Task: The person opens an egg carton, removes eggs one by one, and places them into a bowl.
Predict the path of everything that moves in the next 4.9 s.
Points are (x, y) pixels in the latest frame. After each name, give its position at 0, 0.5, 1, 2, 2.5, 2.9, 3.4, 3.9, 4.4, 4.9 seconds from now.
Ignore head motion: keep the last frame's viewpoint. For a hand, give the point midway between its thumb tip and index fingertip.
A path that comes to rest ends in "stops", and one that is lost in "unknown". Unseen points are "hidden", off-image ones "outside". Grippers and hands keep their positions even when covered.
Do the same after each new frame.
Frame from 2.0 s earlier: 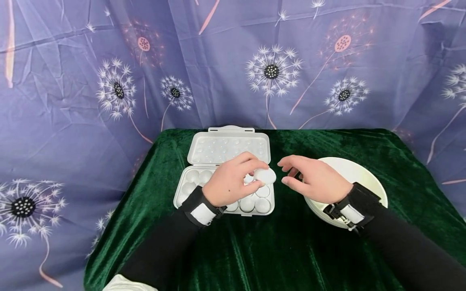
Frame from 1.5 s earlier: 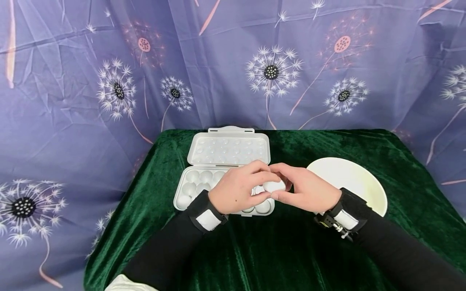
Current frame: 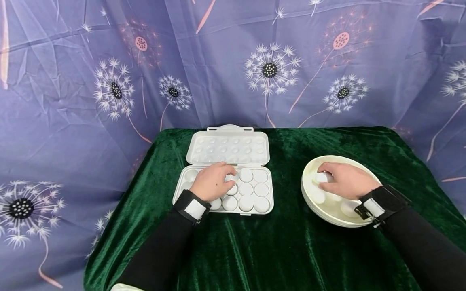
white egg: (321, 178) (329, 178) (328, 182) (333, 193) stops
white egg: (232, 189) (232, 189) (232, 187) (233, 177) (245, 174) (257, 180) (267, 188) (273, 190) (289, 182) (327, 167)
left hand: (237, 178) (234, 184) (236, 186) (239, 176) (250, 173) (263, 178) (271, 183) (274, 185) (263, 175) (250, 169)
right hand: (320, 180) (328, 179) (329, 185) (320, 175) (296, 177) (273, 183) (266, 186) (271, 191) (288, 182) (325, 166)

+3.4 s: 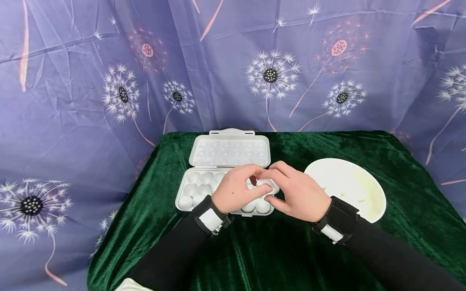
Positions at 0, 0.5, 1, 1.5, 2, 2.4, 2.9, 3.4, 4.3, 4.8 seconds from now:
white egg: (268, 187) (274, 190) (289, 182) (326, 168) (338, 175) (335, 179) (336, 179) hidden hidden hidden
white egg: (248, 176) (248, 176) (248, 176) (248, 176) (249, 177) (249, 177) (249, 177) (250, 171) (273, 187) (279, 193)
left hand: (272, 183) (275, 185) (265, 176) (252, 171) (254, 175) (253, 176) (252, 175) (254, 170) (275, 187) (285, 197)
right hand: (267, 186) (272, 191) (288, 182) (325, 168) (338, 175) (336, 179) (336, 177) (316, 171) (282, 188) (279, 194)

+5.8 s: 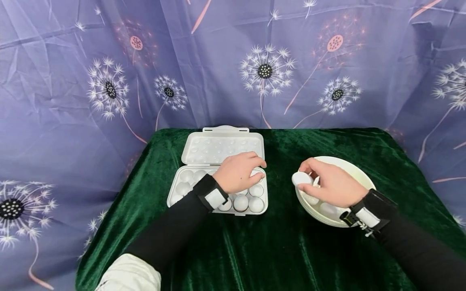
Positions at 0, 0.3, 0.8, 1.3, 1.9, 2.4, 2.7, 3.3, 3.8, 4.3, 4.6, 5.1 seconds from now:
white egg: (302, 179) (318, 176) (329, 178) (323, 185) (323, 185) hidden hidden hidden hidden hidden hidden hidden
white egg: (257, 175) (257, 175) (258, 176) (257, 177) (256, 176) (257, 168) (265, 169) (271, 177) (280, 177) (314, 168) (319, 171) (324, 171)
left hand: (267, 172) (264, 171) (262, 175) (260, 175) (258, 171) (258, 168) (267, 169) (272, 176) (267, 174) (235, 170) (220, 170) (217, 182)
right hand: (303, 182) (319, 178) (327, 181) (325, 188) (325, 183) (307, 172) (285, 175) (271, 180) (282, 179) (314, 167) (322, 169) (325, 171)

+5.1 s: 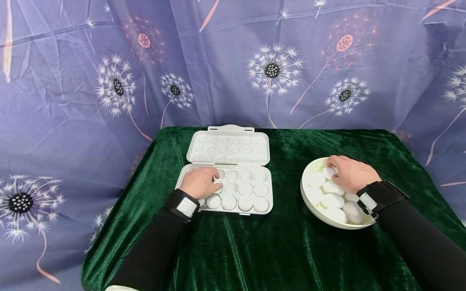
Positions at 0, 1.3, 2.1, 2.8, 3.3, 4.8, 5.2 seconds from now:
white egg: (217, 186) (231, 176) (263, 186) (277, 192) (295, 184) (319, 177) (319, 177)
left hand: (222, 181) (236, 174) (265, 184) (275, 187) (258, 179) (251, 188) (249, 184)
right hand: (332, 172) (307, 170) (274, 189) (276, 194) (295, 185) (325, 188) (325, 182)

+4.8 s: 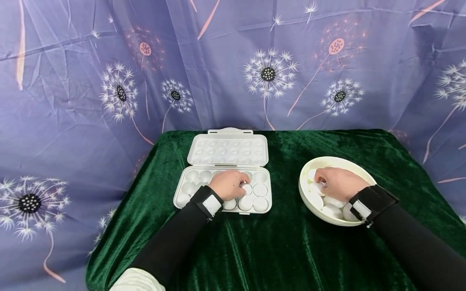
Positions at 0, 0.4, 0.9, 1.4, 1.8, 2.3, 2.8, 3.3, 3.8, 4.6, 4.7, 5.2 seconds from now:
white egg: (246, 189) (246, 188) (251, 177) (265, 179) (274, 186) (311, 166) (332, 171) (332, 172) (332, 174) hidden hidden hidden
white egg: (260, 190) (260, 190) (260, 190) (260, 190) (260, 190) (260, 190) (260, 190) (262, 189) (262, 190) (271, 177) (273, 177) (285, 187)
left hand: (249, 187) (247, 184) (253, 174) (267, 177) (275, 184) (262, 175) (258, 180) (268, 190) (266, 187) (271, 172) (273, 171) (284, 182)
right hand: (322, 186) (321, 180) (301, 176) (281, 183) (277, 189) (310, 168) (333, 172) (330, 175) (330, 170) (313, 165) (309, 167) (288, 187)

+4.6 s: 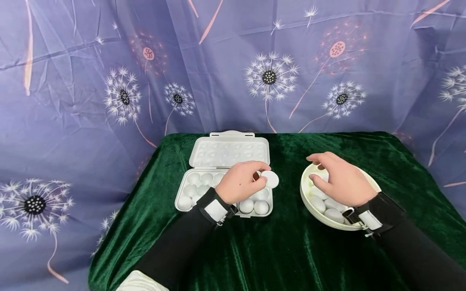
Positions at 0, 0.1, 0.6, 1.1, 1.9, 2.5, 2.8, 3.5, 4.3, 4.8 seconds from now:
white egg: (269, 179) (271, 180) (282, 190) (283, 195) (290, 192) (307, 182) (312, 181) (314, 180) (308, 184) (308, 185)
left hand: (270, 174) (272, 174) (282, 185) (283, 191) (265, 188) (229, 187) (217, 189) (191, 199) stops
right hand: (312, 168) (307, 170) (286, 190) (282, 194) (289, 190) (306, 180) (311, 179) (311, 181) (306, 184) (306, 183)

